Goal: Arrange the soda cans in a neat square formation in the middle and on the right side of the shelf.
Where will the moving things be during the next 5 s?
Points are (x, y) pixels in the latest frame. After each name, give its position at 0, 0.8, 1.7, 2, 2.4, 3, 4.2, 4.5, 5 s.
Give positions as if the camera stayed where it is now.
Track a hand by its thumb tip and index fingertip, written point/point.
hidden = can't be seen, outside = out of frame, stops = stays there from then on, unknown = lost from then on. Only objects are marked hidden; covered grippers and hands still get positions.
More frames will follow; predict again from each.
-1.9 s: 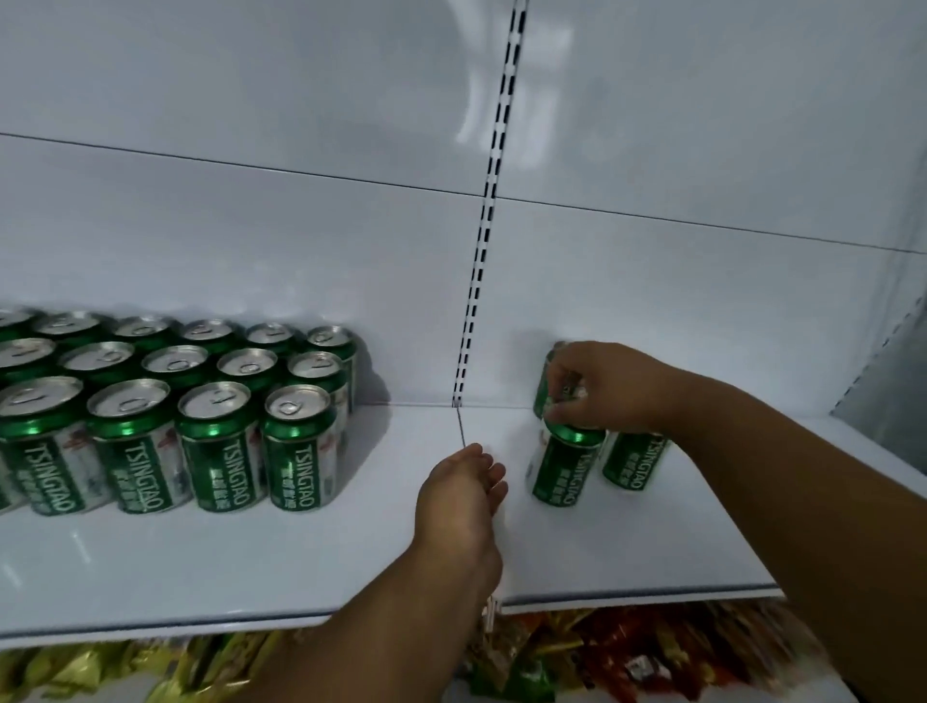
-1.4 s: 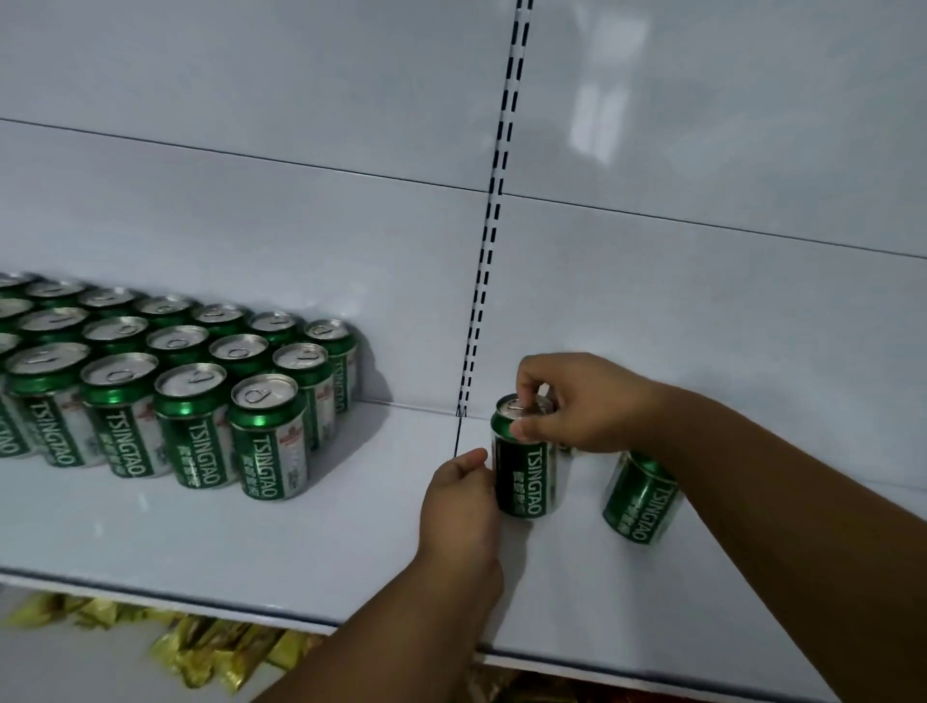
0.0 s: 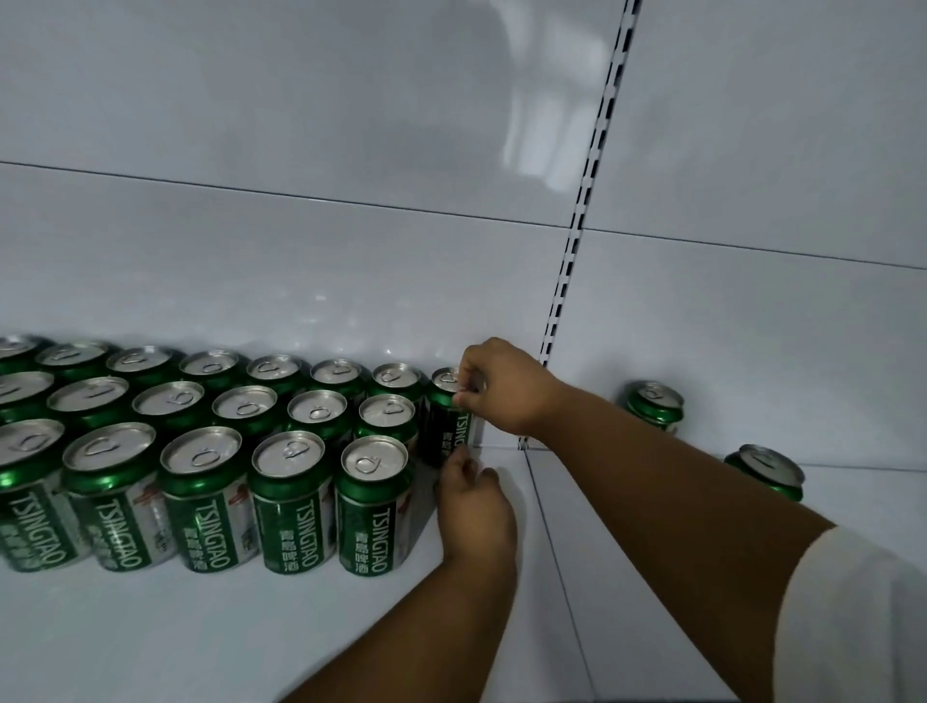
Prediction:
green Tsingtao can: (449, 417) (452, 392) stops
green Tsingtao can: (653, 407) (677, 435) (495, 451) (477, 450) (450, 446) (457, 430) stops
green Tsingtao can: (765, 474) (765, 474) (765, 474) (765, 474) (765, 474) (765, 474) (584, 512) (474, 519) (462, 512)
left hand: (481, 468)/(467, 440) (645, 483)/(625, 456) (439, 459)/(498, 470) (430, 475)/(495, 488) (483, 514)/(466, 488) (581, 516)/(549, 486) (587, 555)/(546, 502) (485, 558)/(440, 520) (439, 531)/(434, 509)
right hand: (456, 398)/(464, 389) (654, 413)/(684, 405) (459, 380)/(466, 374) (464, 410)/(452, 381) (435, 415)/(439, 373) (601, 442)/(586, 416) (588, 485)/(590, 458) (465, 489)/(477, 458) (454, 517)/(481, 477)

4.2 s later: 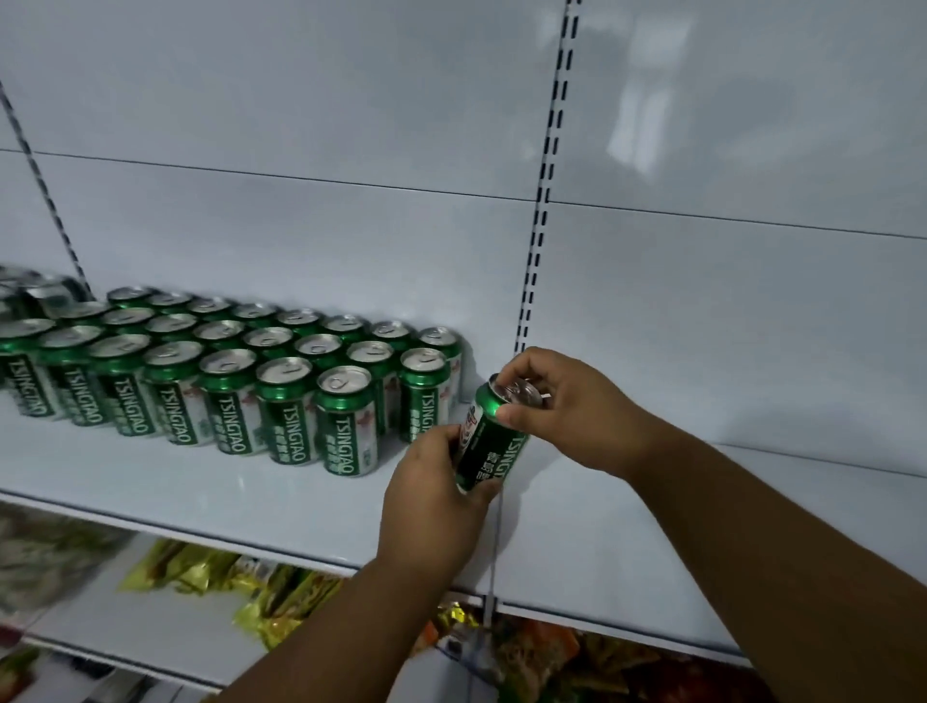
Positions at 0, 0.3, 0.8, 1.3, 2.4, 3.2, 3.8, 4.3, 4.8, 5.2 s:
green Tsingtao can: (492, 435) (407, 433) (398, 427) (389, 427) (398, 428) (392, 426) stops
left hand: (502, 477)/(474, 431) (419, 469)/(393, 438) (382, 440)/(378, 421) (402, 414)/(422, 372) (410, 388)/(430, 336) (409, 389)/(431, 340) (368, 365)/(382, 318) (324, 337)/(335, 300) (289, 325)/(306, 299) (129, 316)/(156, 286)
right hand: (495, 412)/(499, 389) (403, 408)/(415, 385) (399, 434)/(426, 406) (452, 388)/(450, 370) (463, 349)/(418, 342) (454, 358)/(407, 350) (402, 314)/(427, 309) (356, 328)/(403, 310) (295, 329)/(354, 309) (218, 317)/(281, 299)

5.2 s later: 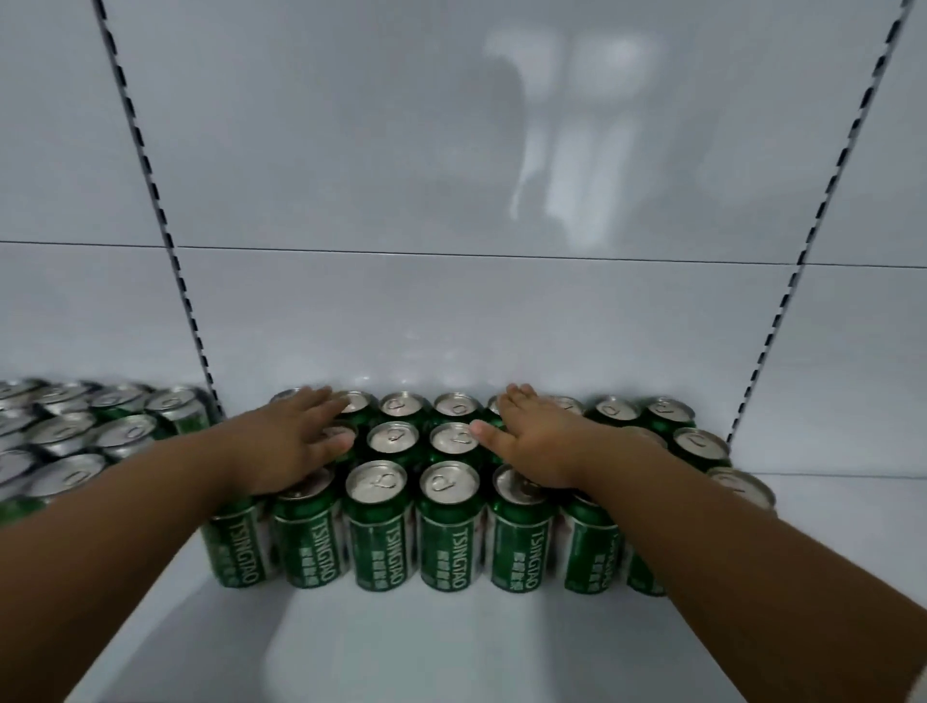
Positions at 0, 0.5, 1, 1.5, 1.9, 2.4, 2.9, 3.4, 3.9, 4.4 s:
left hand: (359, 440)/(350, 392) (291, 384)/(297, 366) (213, 408)/(265, 411) (220, 416)/(275, 416) (206, 418)/(259, 418) (181, 541)/(199, 510) (182, 562)/(174, 524) outside outside outside
right hand: (472, 428)/(499, 391) (408, 432)/(442, 390) (310, 436)/(362, 392) (228, 435)/(295, 389) (217, 426)/(275, 386) (153, 449)/(198, 417) (186, 470)/(204, 480) (33, 458)/(90, 418) (118, 427)/(155, 428) (139, 390)/(130, 414)

